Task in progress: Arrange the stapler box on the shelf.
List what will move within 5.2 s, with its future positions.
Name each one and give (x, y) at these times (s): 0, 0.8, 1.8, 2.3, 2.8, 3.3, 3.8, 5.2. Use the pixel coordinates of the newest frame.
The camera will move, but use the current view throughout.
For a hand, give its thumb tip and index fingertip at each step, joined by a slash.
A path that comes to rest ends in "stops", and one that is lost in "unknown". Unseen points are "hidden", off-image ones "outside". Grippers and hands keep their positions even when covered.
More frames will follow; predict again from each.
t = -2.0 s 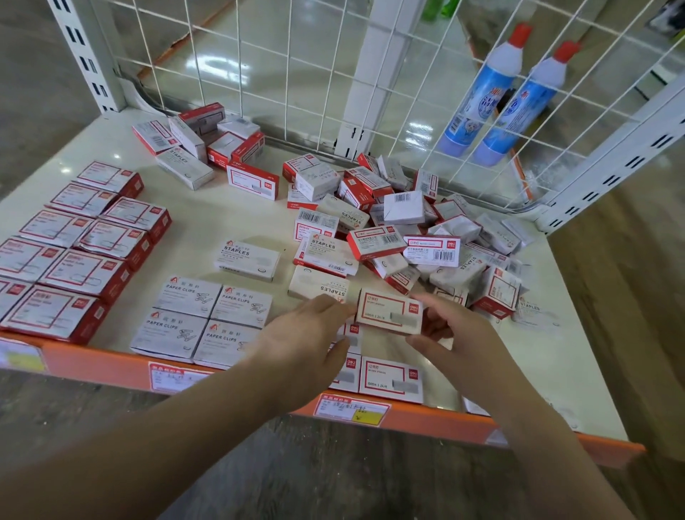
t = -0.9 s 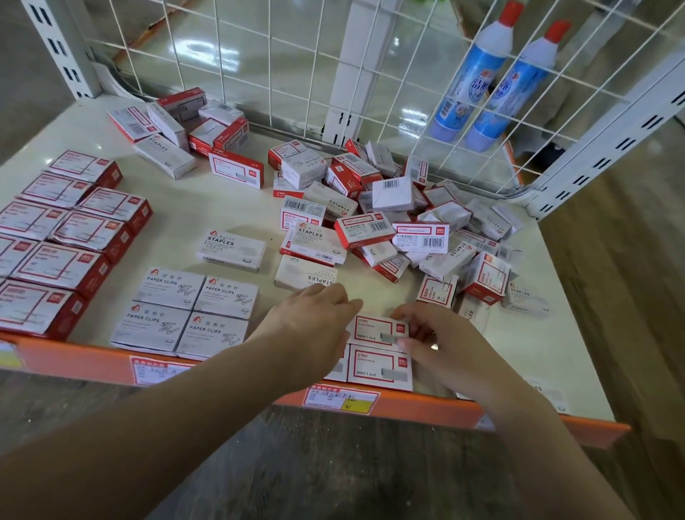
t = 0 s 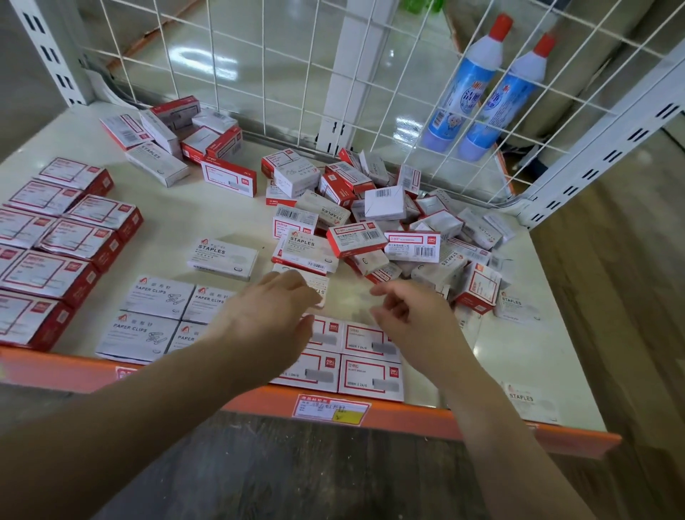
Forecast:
white staples box: (308, 283) (302, 280) (308, 287) (290, 299) (299, 314) (299, 296) (315, 294) (480, 362)
left hand: (324, 298)/(334, 278) (252, 287)/(262, 266) (283, 285)/(289, 284) (281, 280)/(288, 250) (278, 292)/(292, 274) (271, 285)/(269, 276) (290, 309)/(294, 272) (443, 365)/(456, 343)
right hand: (371, 302)/(364, 287) (313, 292)/(326, 267) (330, 306)/(320, 257) (306, 326)/(304, 316) (328, 307)/(321, 311) (320, 320)/(319, 274) (341, 308)/(335, 270) (497, 371)/(483, 344)

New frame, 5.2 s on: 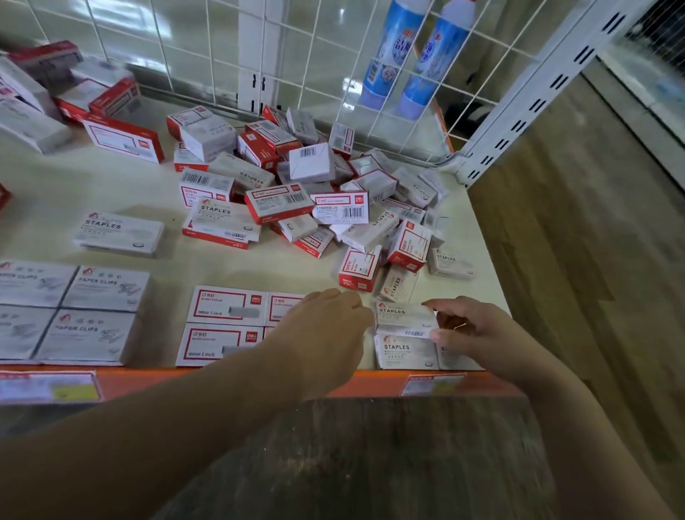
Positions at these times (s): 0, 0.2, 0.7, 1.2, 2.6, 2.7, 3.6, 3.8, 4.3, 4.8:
red and white paper clip box: (410, 244) (410, 244) (410, 244) (410, 244) (406, 246) (394, 248) (207, 255) (201, 274) (195, 273) (188, 248)
left hand: (371, 326)/(386, 302) (376, 323)/(391, 296) (388, 325)/(400, 294) (394, 334)/(404, 299) (307, 289)/(316, 265) (298, 288)/(308, 265) (182, 247)/(186, 263) (179, 258)/(182, 276) (180, 261)/(196, 252) (172, 255)/(183, 248)
right hand: (427, 326)/(414, 301) (429, 316)/(417, 290) (420, 324)/(420, 319) (420, 326)/(422, 324) (398, 269)/(415, 229) (383, 273)/(409, 231) (222, 297)/(238, 254) (240, 285)/(220, 240) (227, 269)/(209, 245) (215, 288)/(209, 222)

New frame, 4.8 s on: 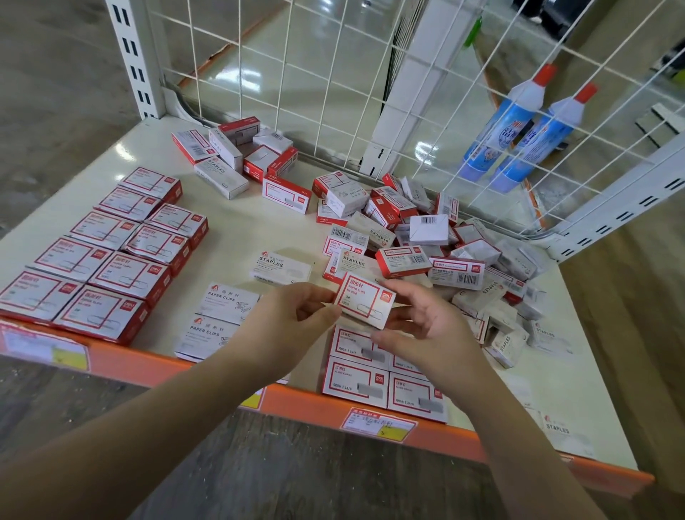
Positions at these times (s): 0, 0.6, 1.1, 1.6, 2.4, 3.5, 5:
red and white paper clip box: (365, 300) (351, 287) (277, 231) (227, 200) (196, 200) stops
white staples box: (222, 177) (222, 177) (222, 177) (222, 177) (222, 177) (227, 179) (266, 248)
left hand: (342, 301)/(347, 296) (322, 291)/(321, 273) (206, 234)/(207, 201) (181, 212)/(181, 189) (178, 214)/(185, 209) (190, 208)/(200, 195) (219, 243)/(223, 229)
right hand: (368, 333)/(377, 279) (354, 314)/(359, 267) (282, 251)/(280, 213) (227, 214)/(230, 188) (204, 204)/(204, 188) (234, 190)/(247, 176) (290, 271)/(282, 227)

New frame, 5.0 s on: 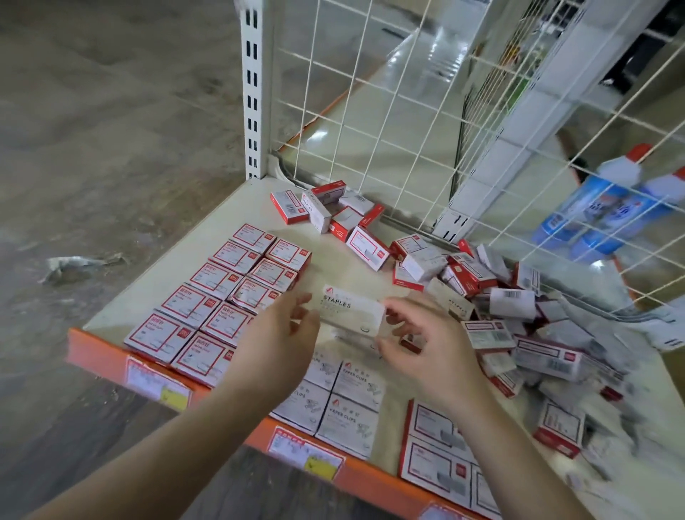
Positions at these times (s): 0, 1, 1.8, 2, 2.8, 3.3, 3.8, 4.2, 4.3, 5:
white staples box: (351, 311) (385, 340) (594, 458) (641, 484) outside outside outside stops
left hand: (315, 306)/(316, 290) (353, 331)/(355, 308) (517, 478)/(525, 453) (549, 496)/(562, 472) outside outside outside outside outside outside
right hand: (375, 338)/(371, 295) (406, 373)/(409, 334) (627, 496)/(629, 457) outside/(678, 483) outside outside outside/(681, 502) outside/(675, 506) outside/(674, 507) outside/(666, 505)

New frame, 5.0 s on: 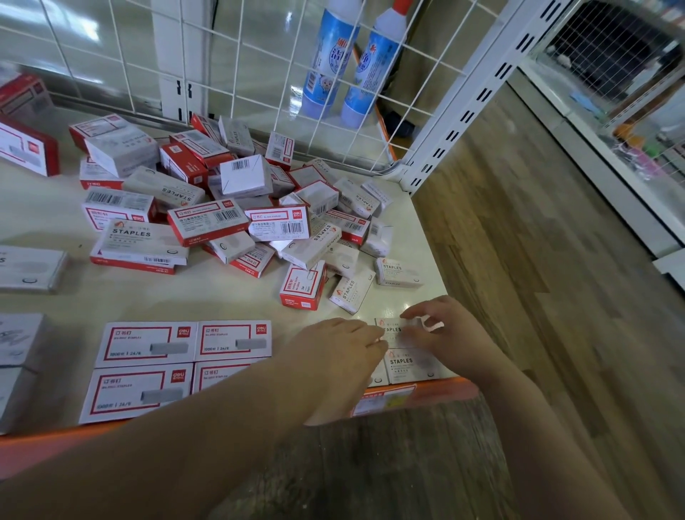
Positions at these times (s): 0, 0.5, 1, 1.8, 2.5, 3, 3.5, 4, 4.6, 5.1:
white staples box: (398, 272) (400, 272) (399, 278) (310, 299) (301, 299) (351, 296) (402, 299) (398, 302) (393, 303) (389, 305)
left hand: (382, 371)/(404, 325) (360, 352)/(372, 312) (368, 334)/(374, 306) (276, 296)/(280, 278) (268, 308)/(274, 297) (322, 330)/(328, 301) (378, 368)/(391, 324) (393, 347)/(402, 313) (392, 342)/(403, 313) (371, 333)/(381, 308)
right hand: (397, 327)/(398, 313) (406, 284)/(416, 247) (408, 287)/(416, 274) (313, 326)/(334, 288) (319, 315)/(319, 265) (369, 311)/(368, 272) (419, 312)/(414, 283) (416, 314)/(410, 287) (418, 301)/(404, 282) (403, 288)/(396, 265)

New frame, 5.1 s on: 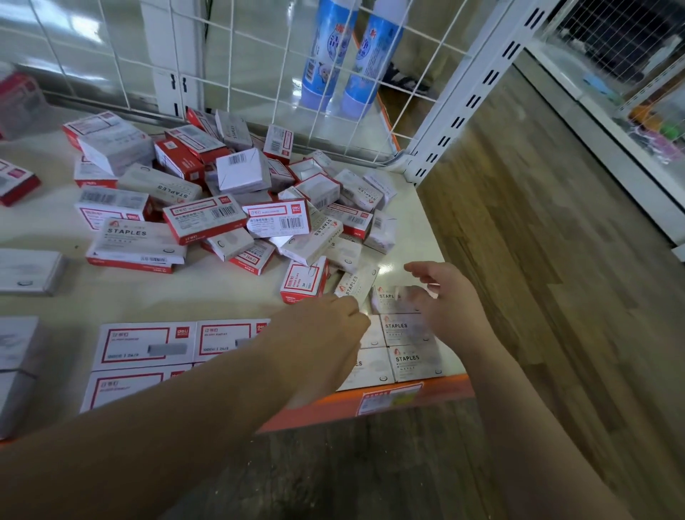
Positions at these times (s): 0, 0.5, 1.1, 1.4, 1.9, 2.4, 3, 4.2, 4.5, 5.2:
red and white paper clip box: (304, 280) (304, 283) (307, 290) (263, 288) (175, 279) (150, 319) (123, 257) outside outside outside
left hand: (376, 331)/(386, 304) (292, 315)/(296, 296) (253, 302)/(263, 272) (224, 271)/(233, 280) (140, 275)/(173, 283) (114, 287)/(147, 271) (69, 273)/(98, 259) outside outside outside
right hand: (410, 283)/(402, 259) (318, 302)/(319, 259) (305, 311)/(323, 265) (264, 320)/(284, 267) (175, 321)/(187, 262) (160, 291)/(126, 273) (142, 254)/(123, 227) outside outside outside

